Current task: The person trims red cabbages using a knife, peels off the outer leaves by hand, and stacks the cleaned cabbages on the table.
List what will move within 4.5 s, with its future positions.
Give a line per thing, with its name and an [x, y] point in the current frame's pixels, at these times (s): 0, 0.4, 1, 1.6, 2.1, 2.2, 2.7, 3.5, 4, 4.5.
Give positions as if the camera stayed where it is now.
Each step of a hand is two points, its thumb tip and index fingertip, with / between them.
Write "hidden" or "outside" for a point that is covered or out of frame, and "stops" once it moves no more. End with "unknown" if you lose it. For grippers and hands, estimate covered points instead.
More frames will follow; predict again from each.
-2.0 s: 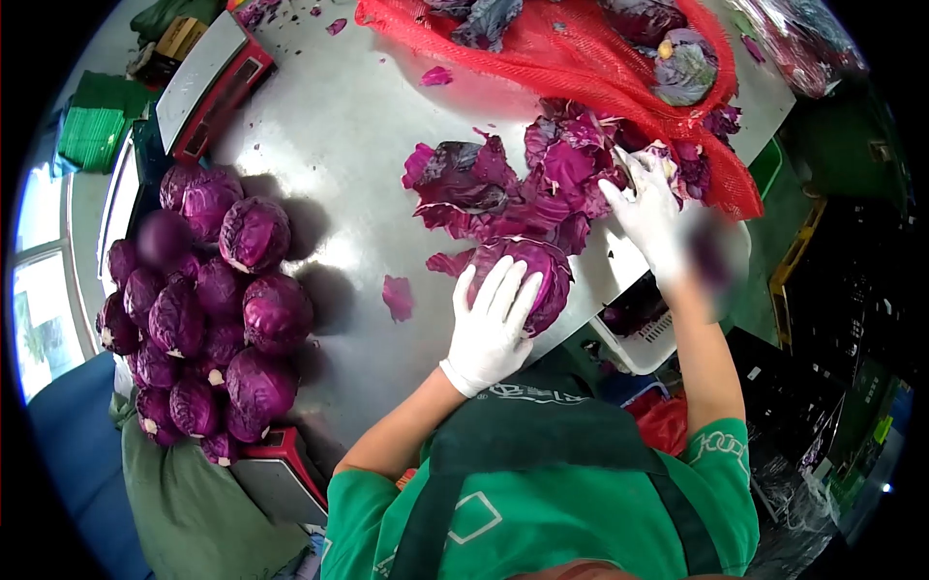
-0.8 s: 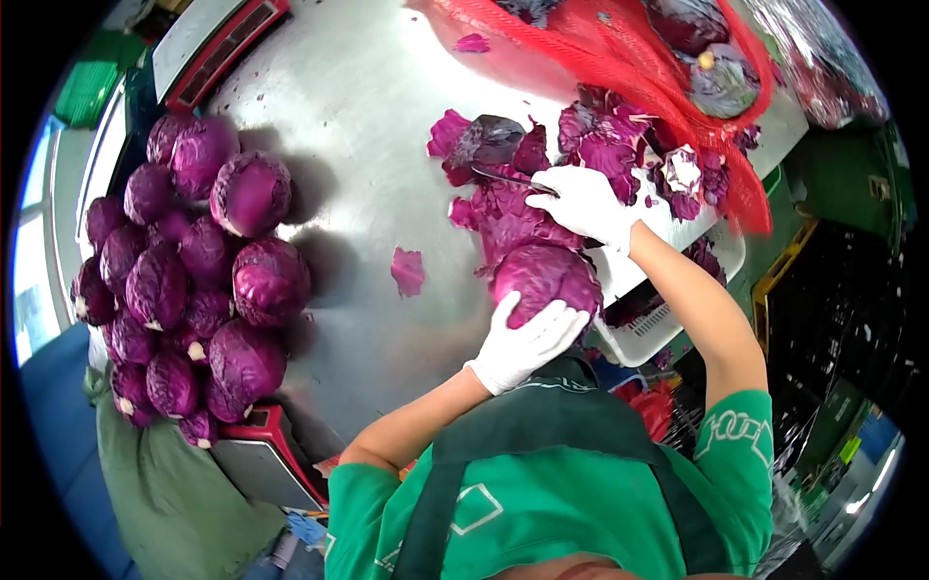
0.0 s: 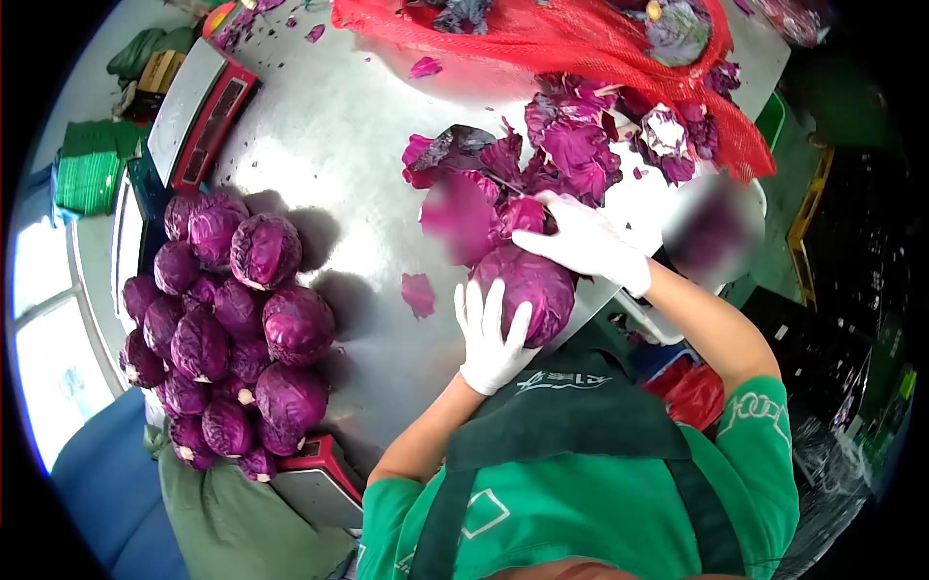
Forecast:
red cabbage: [523, 293] [459, 250] [483, 229] [429, 274] [250, 350] [204, 367] [196, 255] [201, 275] stops
red cabbage: [676, 30] [676, 30] [676, 30] [676, 30] [676, 30] [676, 30] [676, 30] [676, 30] [676, 30] [633, 30]
knife: [515, 190] [525, 182] [545, 163] [559, 183] [501, 194] [511, 186] [597, 173] [737, 17] [725, 22] [727, 37]
red mesh sack: [544, 36] [544, 36] [544, 36] [544, 36] [544, 36] [544, 36] [544, 36] [572, 33] [567, 39] [568, 30]
dark purple cabbage leaf: [457, 154] [457, 154] [457, 154] [457, 154] [457, 154] [457, 154] [457, 154] [457, 154] [624, 118] [654, 180]
left hand: [536, 329]/[528, 299] [439, 268]/[423, 236] [457, 241]/[443, 207] [424, 308]/[435, 238] [216, 390]/[223, 341] [195, 375]/[175, 362] [216, 260]/[174, 240] [636, 82]/[629, 43] [653, 154]/[606, 102] [694, 17]/outside
right hand: [516, 237]/[539, 200] [574, 198]/[587, 179] [540, 227]/[559, 218] [529, 233]/[514, 213] [509, 231]/[505, 184] [524, 231]/[521, 171] [591, 201]/[627, 155] [734, 30]/[734, 32] [715, 32]/[708, 33] [714, 39]/[706, 48]

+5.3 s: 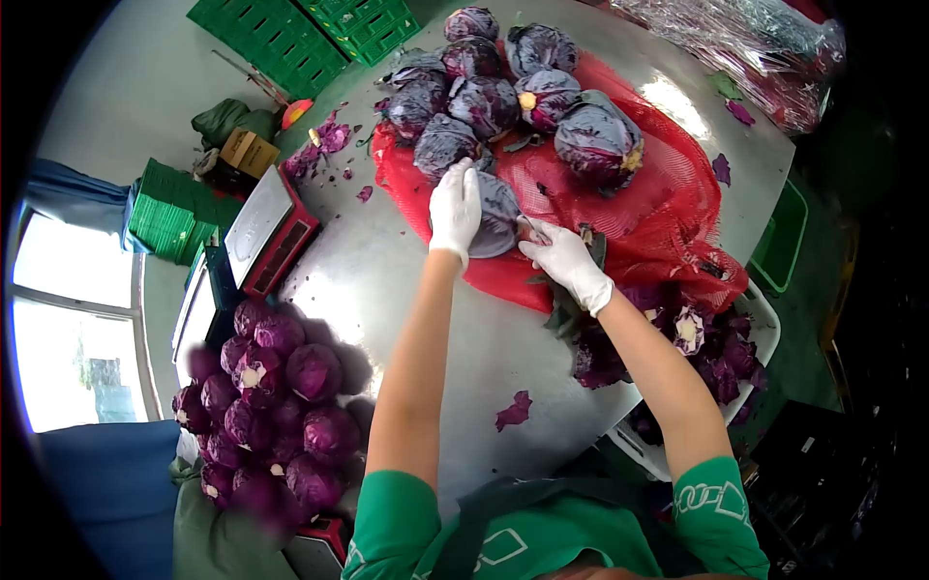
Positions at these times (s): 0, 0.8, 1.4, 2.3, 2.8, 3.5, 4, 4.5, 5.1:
red cabbage: [486, 215] [473, 350] [506, 390] [473, 390] [481, 390] [505, 390] [504, 403] [501, 410] [507, 406]
knife: [534, 232] [550, 393] [533, 394] [506, 396] [520, 389] [541, 377] hidden hidden hidden
large blue-green cabbage leaf: hidden hidden hidden [567, 365] [567, 365] [567, 365] [628, 364] [543, 338] [543, 338]
left hand: [472, 174]/[467, 159] [467, 388]/[453, 337] [515, 445]/[504, 391] [480, 413]/[453, 357] [487, 409]/[465, 354] [493, 388]/[480, 368] [502, 415]/[488, 374] [493, 422]/[482, 385] [495, 415]/[486, 378]
right hand: [519, 247]/[520, 219] [535, 388]/[525, 377] [527, 372]/[538, 347] [517, 423]/[527, 416] [532, 416]/[534, 400] [553, 408]/[544, 364] [604, 410]/[609, 382] [547, 400]/[546, 369] [548, 375]/[549, 364]

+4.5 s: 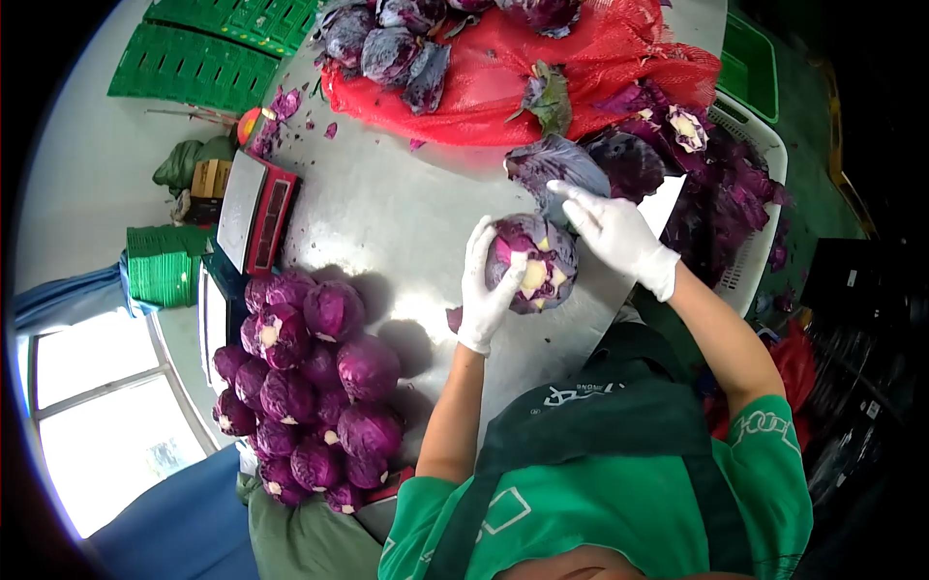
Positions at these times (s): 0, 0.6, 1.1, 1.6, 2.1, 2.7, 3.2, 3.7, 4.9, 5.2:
red cabbage: [530, 264] [531, 255] [529, 267] [506, 272] [505, 260] [499, 276] [502, 273] [502, 270] [514, 266] [507, 270]
knife: hidden hidden [544, 207] [499, 203] [499, 244] [502, 246] [504, 247] [497, 238] [503, 227] [532, 212]
large blue-green cabbage leaf: [555, 168] [555, 168] [555, 168] [555, 168] [555, 168] [527, 152] [512, 158] stops
left hand: [521, 264]/[496, 228] [520, 254]/[498, 219] [522, 277]/[505, 231] [507, 290]/[452, 259] [509, 271]/[467, 234] [501, 297]/[448, 265] [516, 285]/[463, 249] [516, 286]/[464, 248] [530, 279]/[478, 235] [515, 286]/[467, 248]
right hand: [567, 209]/[554, 182] [560, 193]/[559, 190] [544, 221]/[561, 218] [531, 229]/[520, 198] [532, 251]/[510, 214] [525, 182]/[520, 157] [532, 264]/[522, 226] [522, 264]/[513, 214] [545, 251]/[542, 229] [535, 232]/[543, 207]

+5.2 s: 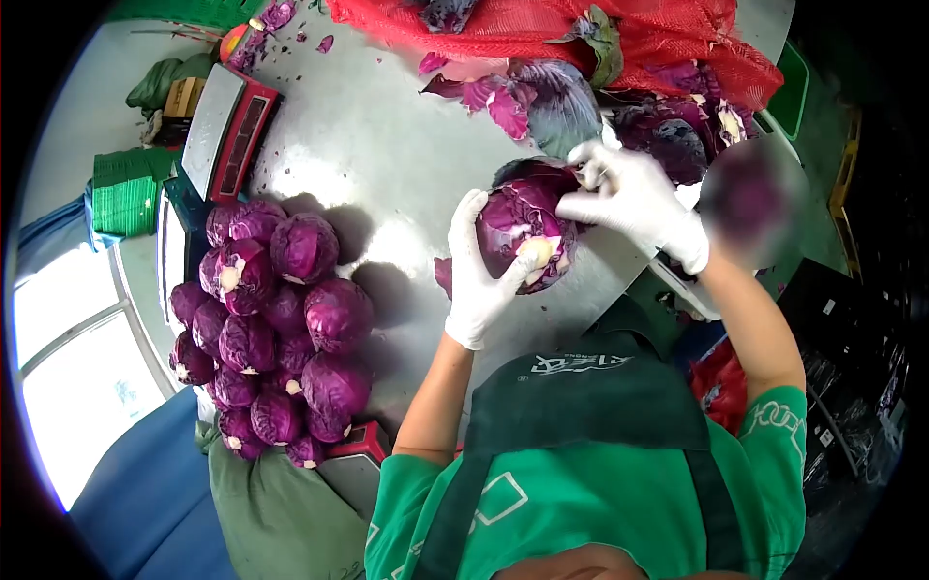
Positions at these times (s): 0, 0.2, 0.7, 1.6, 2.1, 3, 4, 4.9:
red cabbage: [525, 232] [527, 235] [498, 249] [499, 257] [490, 257] stops
knife: [569, 173] [557, 192] [530, 188] [475, 181] [484, 202] [498, 237] hidden [504, 245]
cupped purple cabbage leaf: hidden hidden [554, 185] [393, 224] stops
left hand: [531, 252]/[482, 199] [533, 256]/[495, 192] [506, 270]/[447, 215] [514, 280]/[455, 224] [503, 277]/[442, 226] [508, 281]/[442, 224] [524, 294]/[450, 235] [518, 288]/[450, 214]
right hand: [569, 197]/[581, 170] [556, 229]/[565, 197] [576, 190]/[573, 159] [504, 241]/[497, 167] [534, 214]/[539, 169] [533, 257]/[518, 207] [523, 192]/[528, 183] [537, 271]/[528, 219]

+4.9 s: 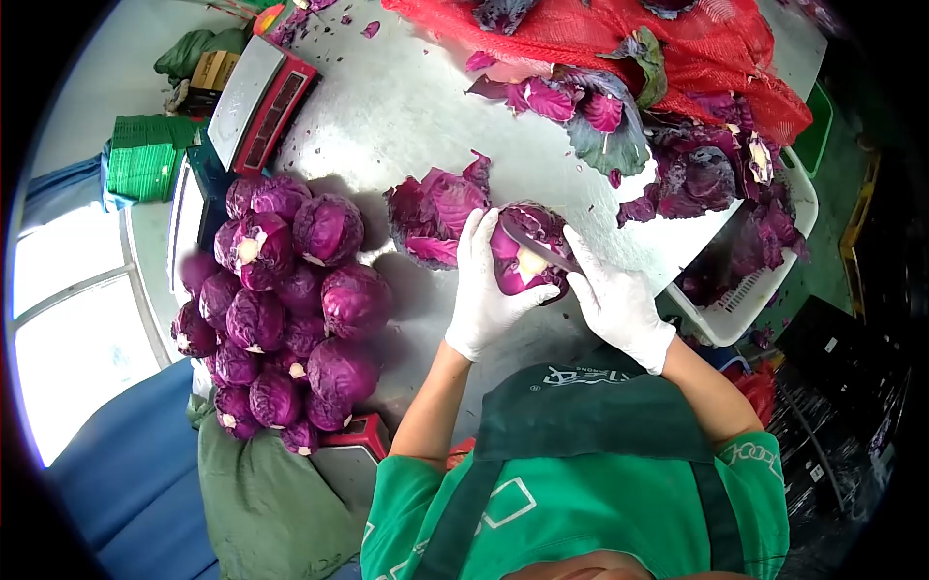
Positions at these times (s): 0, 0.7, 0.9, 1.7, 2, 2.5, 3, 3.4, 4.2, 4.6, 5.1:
red cabbage: [530, 252] [532, 257] [529, 266] [523, 260] [523, 260] [519, 262] [514, 248] [538, 207] [570, 200] [553, 198] [561, 221]
knife: [541, 248] [531, 221] [563, 139] [572, 235] [582, 238] [568, 218] [601, 214] [599, 232] [594, 265] [719, 184] [679, 184]
left hand: [549, 292]/[492, 211] [548, 303]/[494, 215] [546, 319]/[497, 229] [542, 299]/[471, 234] [541, 300]/[471, 233] [534, 300]/[470, 234] [496, 267]/[463, 221] [515, 203]/[490, 187] [544, 187]/[522, 177] [515, 177]/[537, 171] [568, 228]/[504, 194]
right hand: [571, 276]/[569, 225] [558, 225]/[554, 205] [586, 162]/[593, 158] [577, 266]/[581, 261] [570, 262]/[576, 234] [569, 259]/[566, 228] [590, 265]/[584, 243] [656, 248]/[670, 209] [620, 264]/[606, 247] [702, 211]/[718, 184] [597, 220]/[604, 190]

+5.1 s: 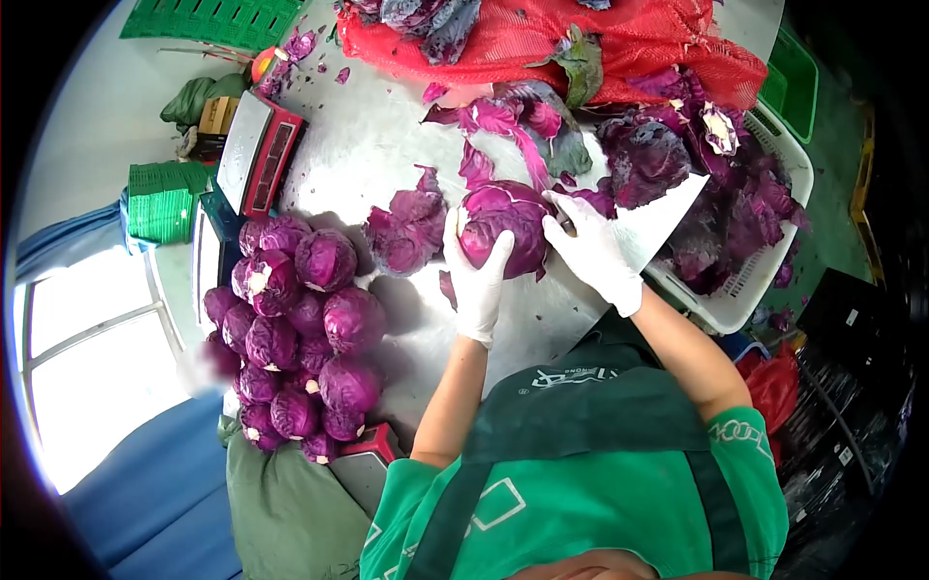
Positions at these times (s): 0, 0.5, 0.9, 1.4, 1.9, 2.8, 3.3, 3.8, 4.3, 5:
red cabbage: [505, 229] [503, 230] [507, 228] [514, 252] [511, 266] [497, 258] [503, 252] [507, 277] [497, 272] [502, 280]
knife: [615, 173] [568, 184] [532, 194] hidden hidden [507, 242] [489, 221] hidden hidden [498, 239]
left hand: [507, 235]/[454, 212] [505, 243]/[458, 200] [540, 245]/[458, 207] [537, 292]/[466, 238] [537, 298]/[460, 250] [525, 295]/[451, 235] [531, 288]/[454, 227] [537, 317]/[464, 258] [532, 315]/[451, 259] [532, 315]/[453, 261]
right hand: [538, 223]/[549, 193] [555, 212]/[563, 185] [557, 223]/[570, 218] [566, 205]/[572, 188] [540, 235]/[538, 215] [529, 258]/[516, 215] [522, 236]/[508, 209] [526, 167]/[536, 158] [517, 276]/[520, 220] [530, 285]/[516, 234]

